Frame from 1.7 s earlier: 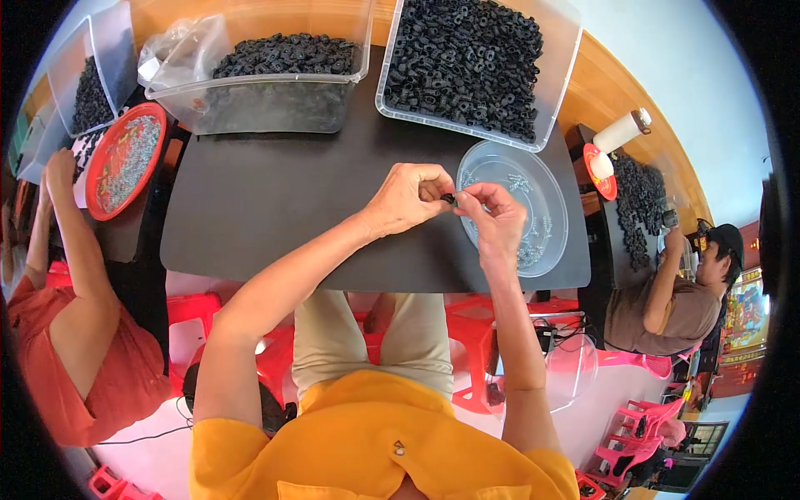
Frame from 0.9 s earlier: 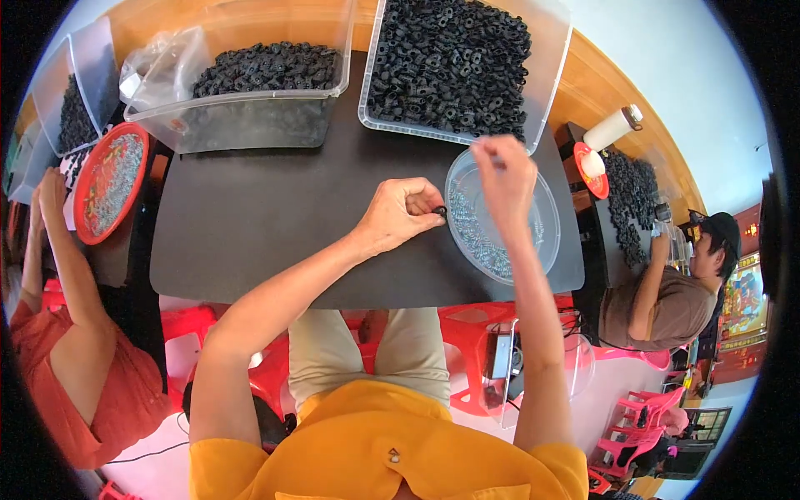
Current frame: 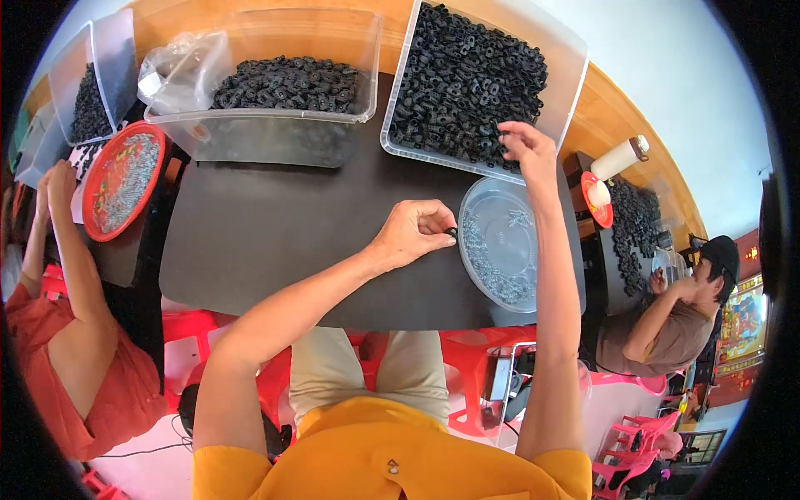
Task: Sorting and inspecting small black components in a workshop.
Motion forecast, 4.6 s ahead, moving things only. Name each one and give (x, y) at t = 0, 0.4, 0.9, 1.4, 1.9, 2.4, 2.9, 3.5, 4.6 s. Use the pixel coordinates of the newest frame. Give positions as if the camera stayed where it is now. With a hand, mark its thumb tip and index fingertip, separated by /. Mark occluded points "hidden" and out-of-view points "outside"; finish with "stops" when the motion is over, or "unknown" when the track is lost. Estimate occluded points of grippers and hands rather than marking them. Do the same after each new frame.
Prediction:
small black plastic ring part: (451, 232) (456, 237) (457, 239) (457, 244) (446, 232) hidden hidden (434, 190) hidden
small black plastic ring part: hidden (480, 225) (466, 239) (465, 243) (453, 232) hidden hidden (437, 190) hidden
left hand: (452, 240)/(450, 229) (454, 245)/(457, 232) (453, 246)/(458, 237) (455, 250)/(459, 243) (445, 238)/(447, 230) (436, 224)/(437, 220) (429, 221)/(436, 219) (429, 195)/(430, 185) (460, 113)/(466, 106)
right hand: (504, 137)/(501, 128) (485, 227)/(480, 218) (471, 239)/(467, 232) (469, 245)/(470, 240) (461, 234)/(463, 233) (441, 237)/(437, 219) (435, 233)/(432, 220) (414, 264)/(426, 241) (395, 284)/(395, 274)

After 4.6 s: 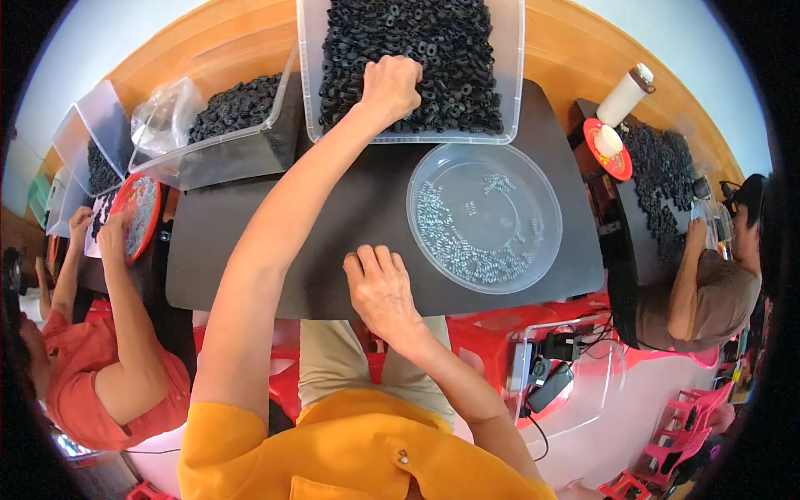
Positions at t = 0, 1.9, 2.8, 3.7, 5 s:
small black plastic ring part: hidden (387, 188) (408, 212) (378, 169) (402, 204)
left hand: (407, 86)/(414, 78) (381, 188)/(390, 181) (404, 216)/(409, 205) (372, 173)/(376, 160) (397, 206)/(403, 195)
right hand: (358, 274)/(355, 264) (485, 209)/(486, 200) (444, 213)/(444, 208) (404, 206)/(397, 197) (428, 200)/(421, 183)

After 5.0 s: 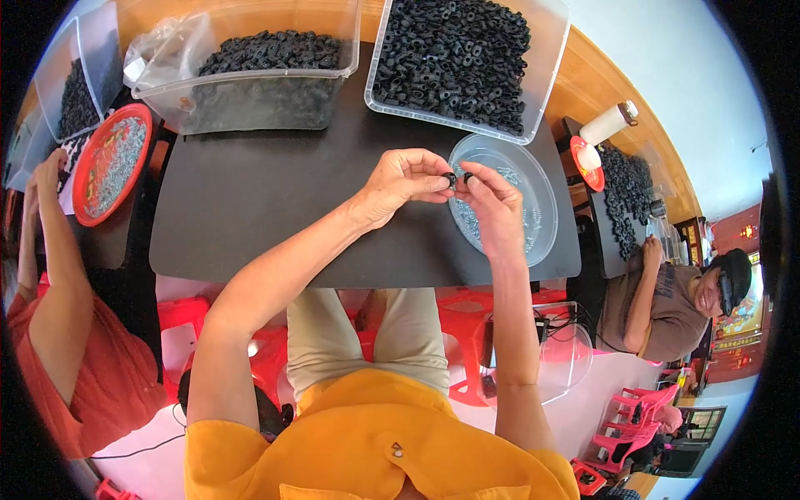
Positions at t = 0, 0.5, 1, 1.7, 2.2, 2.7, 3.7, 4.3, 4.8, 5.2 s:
small black plastic ring part: (468, 179) (463, 182) (457, 188) (442, 178) hidden hidden hidden hidden hidden hidden
left hand: (445, 181)/(449, 172) (443, 182)/(448, 175) (446, 188)/(450, 183) (437, 182)/(436, 177) (429, 182)/(430, 181) (431, 174)/(432, 173) (467, 117)/(467, 103) (465, 112)/(469, 110) (427, 173)/(434, 173) (428, 178)/(433, 181)
right hand: (472, 180)/(466, 164) (470, 184)/(467, 173) (463, 192)/(462, 184) (452, 180)/(452, 174) (436, 194)/(434, 181) (432, 188)/(438, 162) (535, 213)/(536, 207) (516, 182)/(517, 179) (540, 176)/(541, 168) (521, 204)/(520, 193)

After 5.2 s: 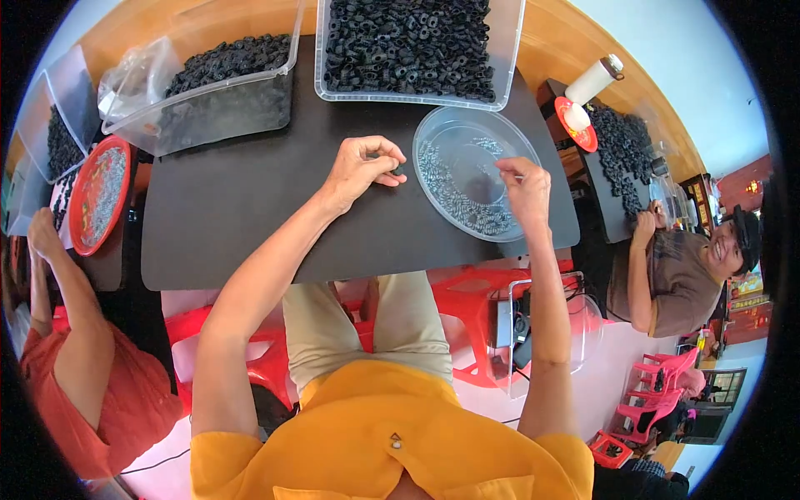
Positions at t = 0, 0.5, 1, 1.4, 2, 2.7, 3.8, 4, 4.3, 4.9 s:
small black plastic ring part: hidden (407, 163) (413, 164) (420, 172) (419, 176) (421, 170) (419, 166) (418, 170) stops
left hand: (396, 159)/(402, 161) (408, 170)/(408, 158) (412, 172)/(415, 159) (418, 178)/(423, 166) (416, 184)/(422, 172) (418, 178)/(421, 166) (415, 173)/(417, 161) (416, 175)/(417, 164) stops
right hand: (504, 174)/(502, 163) (495, 170)/(491, 162) (476, 163)/(466, 157) (436, 166)/(433, 153) (429, 172)/(428, 158) (450, 84)/(448, 79) (438, 162)/(433, 155) (435, 165)/(430, 158) (435, 171)/(432, 163) (435, 176)/(433, 166)

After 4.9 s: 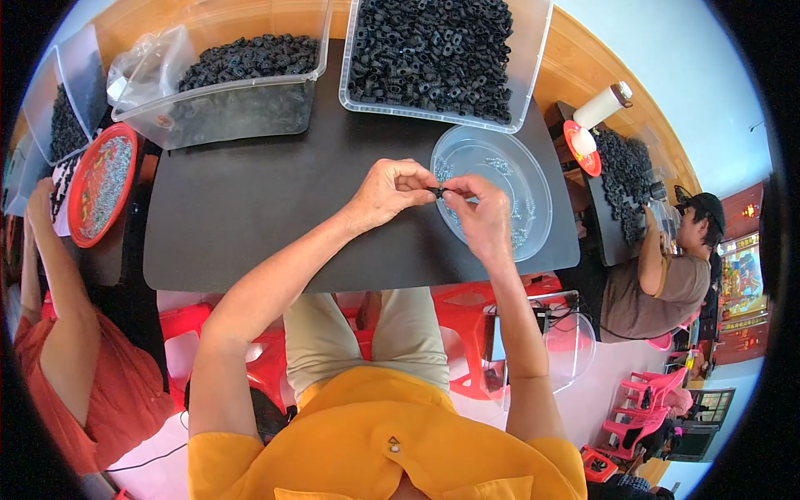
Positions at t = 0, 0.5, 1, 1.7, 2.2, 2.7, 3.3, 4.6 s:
small black plastic ring part: (435, 191) (427, 185) (416, 171) (414, 167) hidden hidden hidden (425, 176)
small black plastic ring part: (442, 191) (435, 185) (423, 171) (420, 167) hidden hidden hidden (428, 176)
left hand: (432, 198)/(435, 188) (428, 194)/(428, 184) (414, 177)/(413, 167) (417, 175)/(416, 167) (407, 169)/(408, 164) (407, 172)/(408, 174) (408, 172)/(405, 176) (423, 177)/(425, 183)
right hand: (449, 195)/(448, 185) (443, 188)/(445, 183) (432, 170)/(434, 167) (430, 166)/(433, 166) (415, 180)/(409, 157) (413, 183)/(404, 169) (413, 182)/(408, 160) (421, 184)/(445, 181)

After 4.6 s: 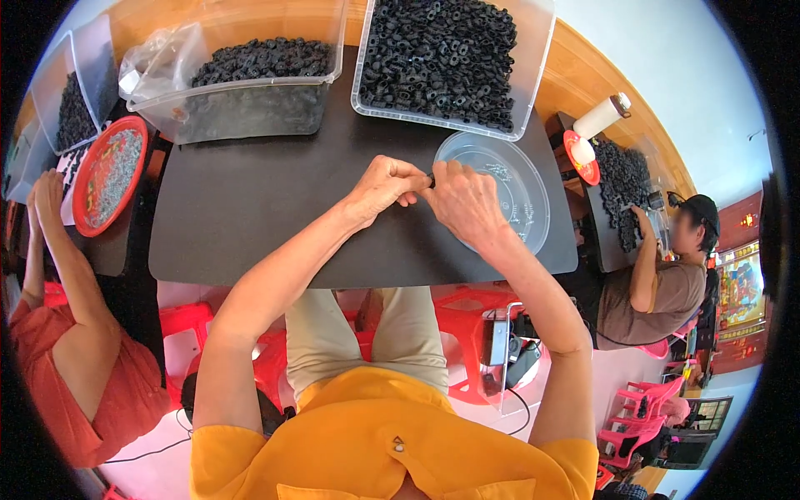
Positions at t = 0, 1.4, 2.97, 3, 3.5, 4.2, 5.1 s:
small black plastic ring part: hidden hidden (457, 135) (453, 139) (422, 178) (434, 186) (434, 187)
left hand: (428, 180)/(429, 186) (456, 117)/(466, 104) (460, 141)/(466, 131) (459, 148)/(467, 137) (428, 186)/(430, 172) (435, 194)/(438, 182) (434, 195)/(431, 182)
right hand: (426, 187)/(449, 185) (390, 244)/(403, 248) (409, 254)/(420, 257) (417, 258)/(429, 260) (490, 203)/(495, 196) (456, 188)/(454, 181) (502, 187)/(502, 182)

